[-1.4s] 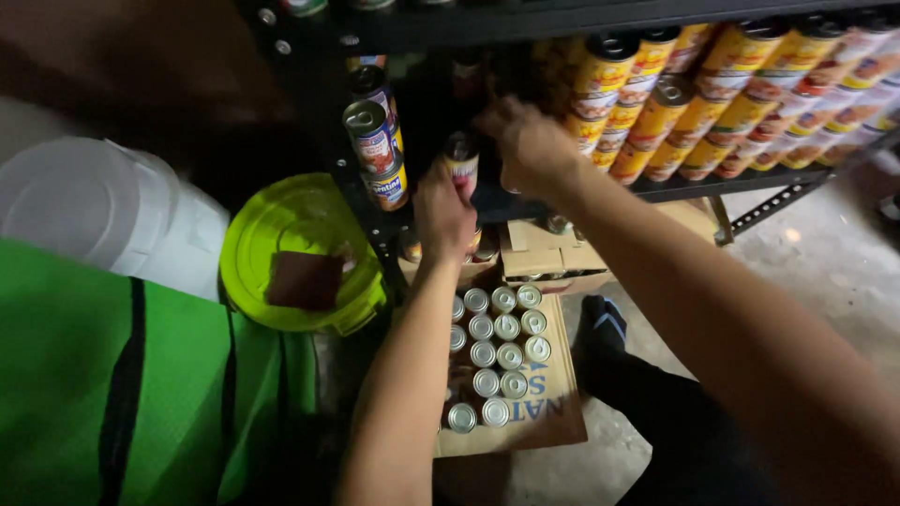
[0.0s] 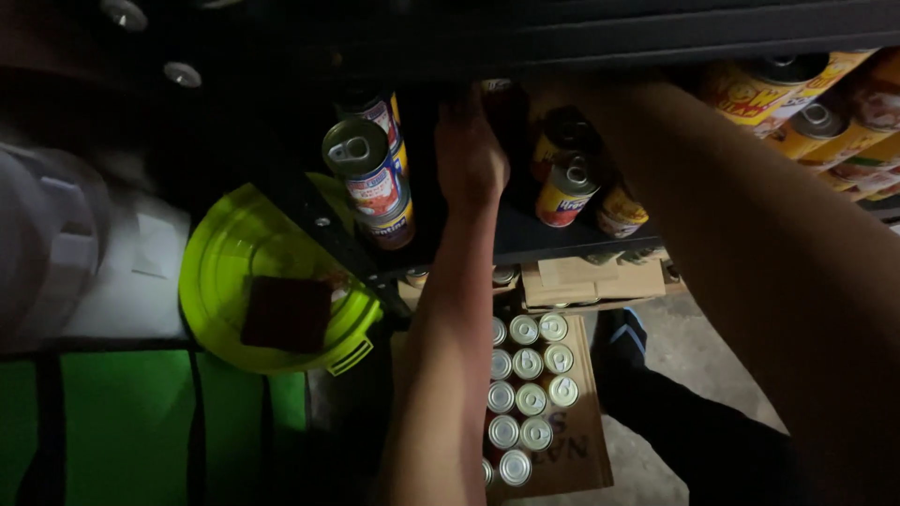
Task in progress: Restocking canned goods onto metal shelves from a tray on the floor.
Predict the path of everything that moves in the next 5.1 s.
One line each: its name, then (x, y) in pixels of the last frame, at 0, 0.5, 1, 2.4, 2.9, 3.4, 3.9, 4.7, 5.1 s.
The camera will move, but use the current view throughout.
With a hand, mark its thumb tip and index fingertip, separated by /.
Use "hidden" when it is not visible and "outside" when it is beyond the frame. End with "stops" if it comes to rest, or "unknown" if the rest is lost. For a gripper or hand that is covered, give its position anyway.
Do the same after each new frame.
small red-labelled can: (496, 98) hidden hidden (587, 58) (587, 58) hidden hidden hidden hidden
small red-labelled can: hidden hidden hidden hidden (568, 186) (542, 98) (536, 102) (534, 96) (561, 55)
small pull-tab can: (562, 391) (562, 391) (562, 391) (638, 476) hidden hidden hidden hidden hidden
left hand: (482, 124)/(473, 85) (496, 144)/(483, 120) (519, 312)/(516, 261) (629, 455)/(612, 416) (590, 197)/(559, 170) (545, 131)/(515, 87) (538, 125)/(508, 88) (511, 142)/(502, 152) (528, 179)/(497, 133)
right hand: (508, 119)/(509, 101) (522, 181)/(499, 136) (625, 401)/(606, 364) outside/(667, 474) (602, 192)/(596, 158) (576, 115)/(575, 92) (574, 93)/(570, 74) (593, 189)/(562, 122) (621, 372)/(599, 342)

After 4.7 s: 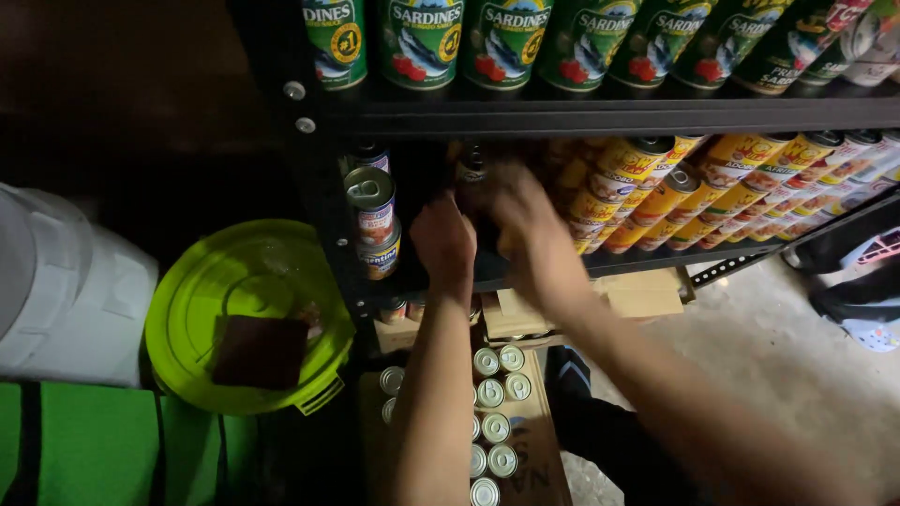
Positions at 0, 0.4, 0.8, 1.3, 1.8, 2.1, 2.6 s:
small red-labelled can: (471, 174) (486, 151) stops
small pull-tab can: (517, 387) (517, 387) (517, 387) (517, 387) (542, 376) (581, 414) (594, 372)
small red-labelled can: (495, 427) (495, 427) hidden hidden hidden hidden (563, 395)
left hand: (457, 207)/(451, 215) (472, 233)/(448, 202) (520, 395)/(522, 366) (530, 436)/(534, 387) (530, 404)/(523, 374) (556, 429)/(560, 384) (591, 404)/(547, 354)
right hand: (515, 236)/(490, 194) (554, 371)/(535, 349) (557, 415)/(542, 389) (545, 412)/(535, 372) (538, 384)/(532, 372) (575, 411)/(578, 404) (590, 365)/(597, 351)

